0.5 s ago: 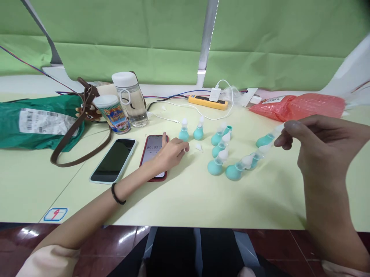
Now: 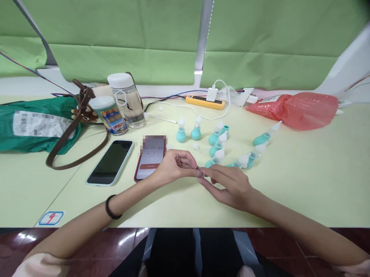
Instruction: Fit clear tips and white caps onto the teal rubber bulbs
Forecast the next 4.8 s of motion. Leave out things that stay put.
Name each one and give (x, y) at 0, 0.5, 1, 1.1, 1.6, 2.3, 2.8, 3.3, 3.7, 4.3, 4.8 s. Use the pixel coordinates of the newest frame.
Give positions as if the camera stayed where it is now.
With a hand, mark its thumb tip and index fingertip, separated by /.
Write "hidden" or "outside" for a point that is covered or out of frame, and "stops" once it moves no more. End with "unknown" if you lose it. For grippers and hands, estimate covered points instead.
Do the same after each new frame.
left hand: (203, 176)/(196, 171) (174, 157)/(186, 153) (174, 160)/(181, 158) (176, 162)/(184, 162) (195, 171)/(197, 165) (198, 172)/(201, 162) (194, 167)/(195, 170) (196, 180)/(195, 174) (195, 184)/(195, 174) (193, 185)/(193, 174) (195, 177)/(193, 174)
right hand: (203, 180)/(200, 175) (202, 181)/(200, 184) (200, 183)/(198, 185) (200, 183)/(198, 185) (201, 176)/(199, 176) (201, 174)/(199, 175) (202, 178)/(200, 176) (199, 183)/(196, 183) (200, 183)/(196, 184) (200, 185)/(193, 181) (199, 187)/(192, 179)

